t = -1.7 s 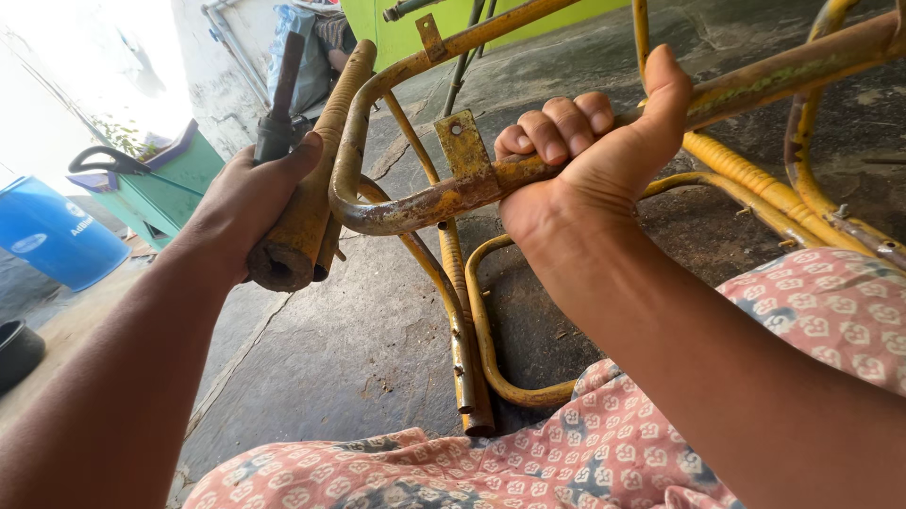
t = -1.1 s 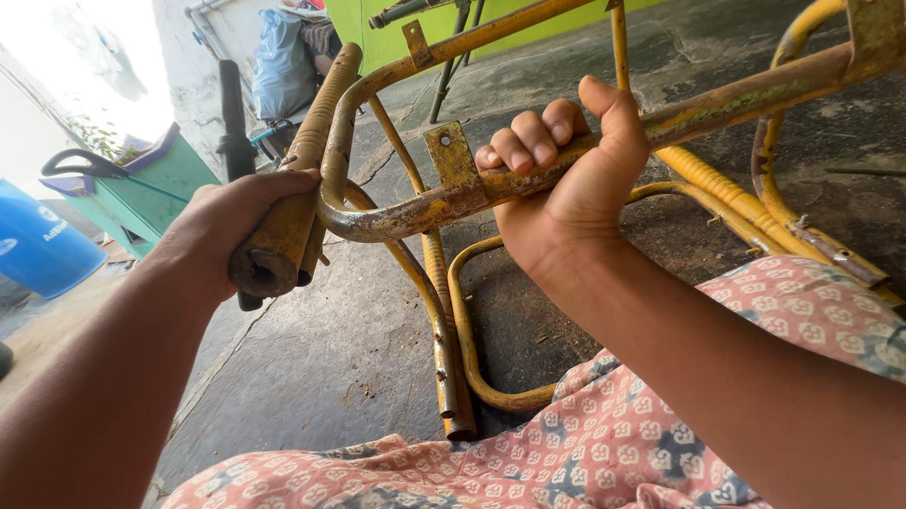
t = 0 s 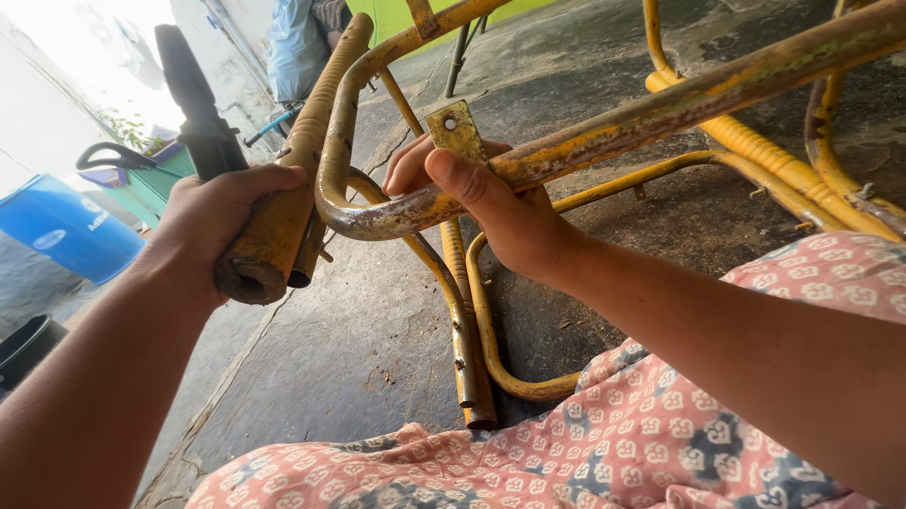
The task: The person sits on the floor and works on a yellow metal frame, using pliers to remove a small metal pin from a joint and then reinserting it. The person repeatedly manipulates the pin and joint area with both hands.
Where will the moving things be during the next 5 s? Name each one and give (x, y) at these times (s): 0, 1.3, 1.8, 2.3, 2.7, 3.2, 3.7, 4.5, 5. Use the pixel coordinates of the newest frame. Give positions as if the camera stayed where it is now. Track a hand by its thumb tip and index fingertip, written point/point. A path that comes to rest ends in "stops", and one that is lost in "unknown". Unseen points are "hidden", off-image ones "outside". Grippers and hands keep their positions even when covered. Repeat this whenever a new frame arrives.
yellow metal tube frame: (595, 141) (609, 134) (651, 162) (711, 171) (715, 168) hidden hidden (658, 97) (599, 111)
green-handled pliers: (210, 139) (189, 173) (199, 193) (199, 206) (198, 225) outside outside outside outside
left hand: (293, 170)/(289, 195) (246, 152)/(272, 170) (238, 181)/(266, 192) (243, 162)/(296, 178) (232, 169)/(293, 177) outside/(47, 151) outside (568, 74)/(520, 81) (477, 80)/(457, 58)
right hand: (441, 160)/(403, 199) (236, 336)/(201, 287) (320, 282)/(307, 194) (334, 276)/(309, 187) (345, 290)/(308, 199) (265, 318)/(220, 121) (252, 257)/outside outside outside

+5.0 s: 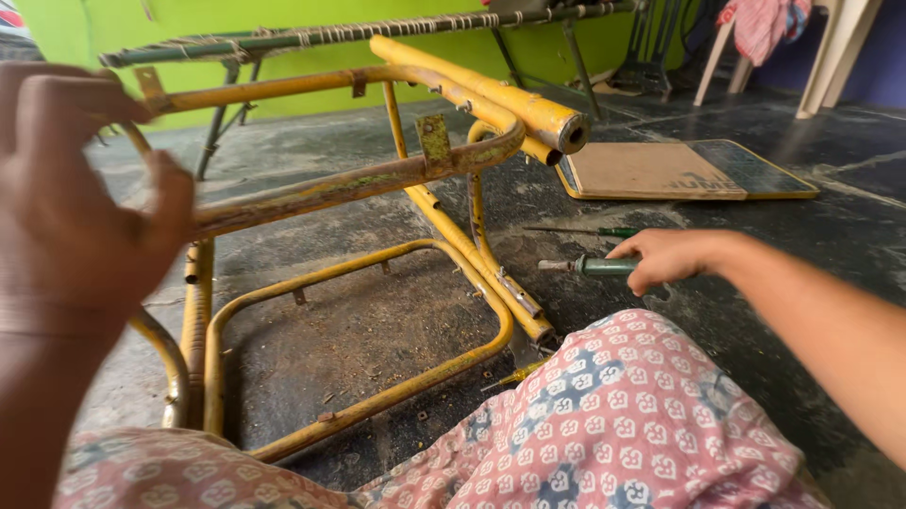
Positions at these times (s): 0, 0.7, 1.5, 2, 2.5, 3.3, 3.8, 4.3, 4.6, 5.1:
yellow metal tube frame: (326, 191) (326, 191) (326, 191) (315, 188) (300, 197) (315, 197) (319, 196) (339, 197) (309, 198) (311, 187)
green-handled pliers: (602, 266) (601, 304) hidden hidden hidden hidden hidden hidden hidden hidden
small metal pin: hidden hidden (416, 338) (58, 143) hidden hidden hidden hidden hidden hidden
left hand: (190, 152)/(170, 134) (430, 351)/(437, 331) (440, 351)/(439, 332) (103, 151)/(89, 114) outside (7, 225)/outside (18, 222)/outside (30, 223)/outside outside (409, 339)/(418, 331)
right hand: (639, 290)/(611, 260) (604, 306)/(593, 283) (559, 271)/(554, 281) (500, 94)/(502, 121) (482, 96)/(475, 126) (489, 96)/(491, 125) (554, 210)/(550, 216) (426, 311)/(431, 313) (419, 299)/(417, 302) (550, 239)/(544, 235)

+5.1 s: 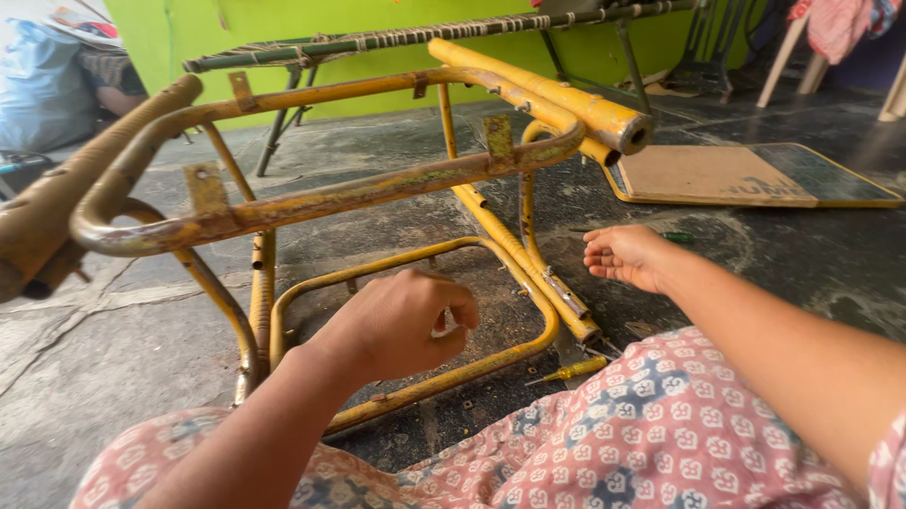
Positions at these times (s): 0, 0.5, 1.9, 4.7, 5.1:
yellow metal tube frame: (368, 191) (368, 191) (368, 191) (359, 212) (380, 202)
green-handled pliers: hidden hidden (436, 324) hidden (183, 359)
left hand: (454, 335)/(463, 328) (493, 333)/(501, 317) (374, 309)/(367, 381) (39, 193)/(5, 196) (63, 200)/(32, 226)
right hand: (591, 244)/(585, 240) (624, 285)/(614, 278) (477, 360)/(443, 291) unknown

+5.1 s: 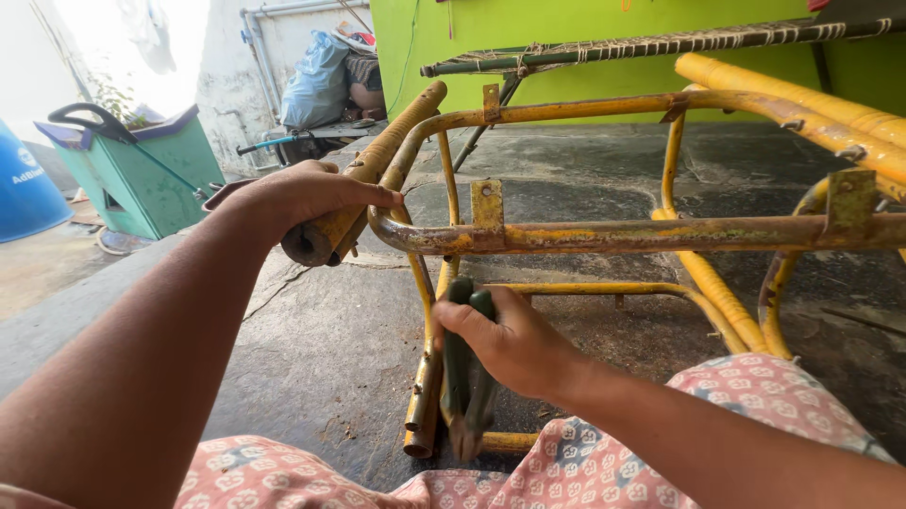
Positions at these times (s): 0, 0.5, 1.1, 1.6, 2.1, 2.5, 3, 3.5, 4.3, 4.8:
yellow metal tube frame: (623, 236) (616, 242) (600, 240) (611, 243) (606, 244) (611, 244) (576, 241) (570, 254) (579, 244) (585, 241)
green-handled pliers: (467, 375) (517, 383) (493, 354) (431, 308) (447, 318) (467, 304) (464, 246) (397, 272) (417, 340) (491, 310)
left hand: (395, 204)/(359, 217) (392, 214)/(355, 213) (390, 190)/(363, 206) (359, 176)/(350, 204) (354, 178)/(343, 209) (355, 179)/(344, 210) (353, 173)/(353, 199) (363, 178)/(361, 205) (371, 177)/(365, 207) (410, 212)/(376, 221)
right hand: (453, 296)/(447, 327) (514, 363)/(514, 372) (481, 359)/(487, 361) (408, 296)/(419, 302) (438, 339)/(444, 332) (459, 337)/(461, 323) (421, 265)/(445, 254) (372, 285)/(385, 271) (384, 354)/(395, 352) (447, 305)/(465, 305)

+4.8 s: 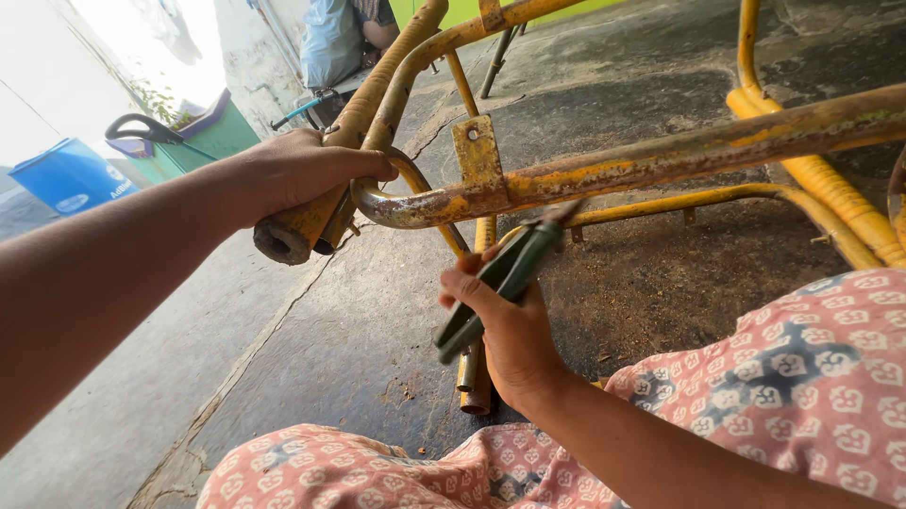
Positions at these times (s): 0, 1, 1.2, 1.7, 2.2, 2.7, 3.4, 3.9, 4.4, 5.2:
yellow metal tube frame: (623, 167) (630, 178) (628, 177) (655, 163) (686, 159) (659, 172) (709, 151) (717, 138) (700, 146) (679, 162)
green-handled pliers: (507, 276) (566, 239) (556, 239) (561, 277) (573, 321) (590, 349) stops
left hand: (391, 169)/(361, 186) (339, 133)/(349, 162) (321, 131)/(342, 151) (309, 140)/(333, 144) (320, 142)/(339, 168) (302, 130)/(326, 170) (326, 125)/(318, 158) (323, 125)/(319, 160) (316, 132)/(321, 163) (341, 145)/(326, 172)
right hand: (451, 277)/(475, 273) (465, 201)/(460, 184) (464, 206)/(459, 186) (506, 303)/(515, 296) (608, 346)/(605, 314) (510, 240)/(512, 209) (356, 112)/(395, 68) (387, 35)/(392, 82) (395, 10)/(409, 47) (410, 4)/(404, 55)

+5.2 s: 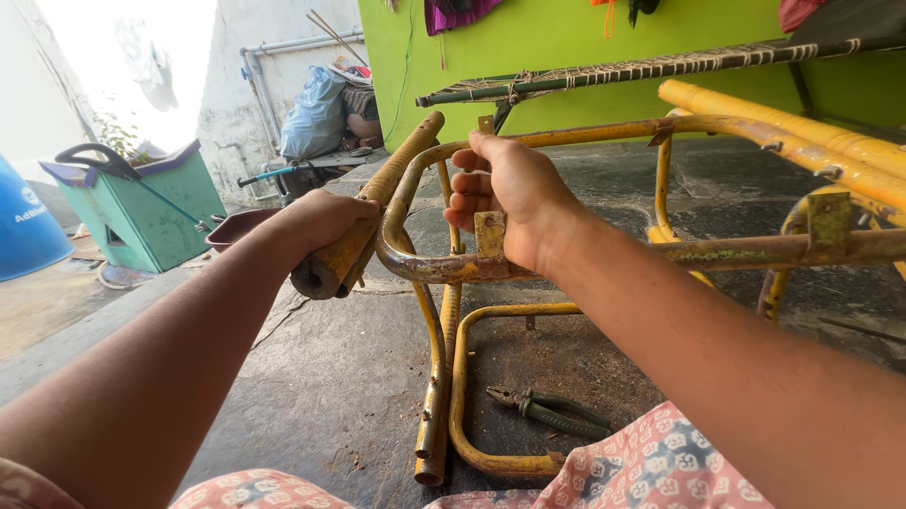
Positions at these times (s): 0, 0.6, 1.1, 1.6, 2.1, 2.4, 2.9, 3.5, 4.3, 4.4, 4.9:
yellow metal tube frame: (623, 257) (626, 264) (618, 256) (617, 260) (621, 259) (626, 262) (640, 260) stops
left hand: (377, 208)/(352, 227) (375, 214)/(354, 234) (379, 212)/(366, 234) (356, 197)/(352, 222) (381, 210)/(375, 236) (380, 209)/(371, 237) (373, 223)/(361, 234) (375, 227)/(368, 244) (338, 218)/(346, 229) (336, 220)/(346, 223) (348, 208)/(355, 230)
right hand: (475, 134)/(466, 161) (592, 246)/(574, 278) (670, 199)/(652, 245) (651, 205)/(643, 245) (645, 207)/(641, 246) (561, 291)/(542, 318) (513, 307)/(527, 250) (501, 299)/(515, 249) (502, 304)/(516, 257) stops

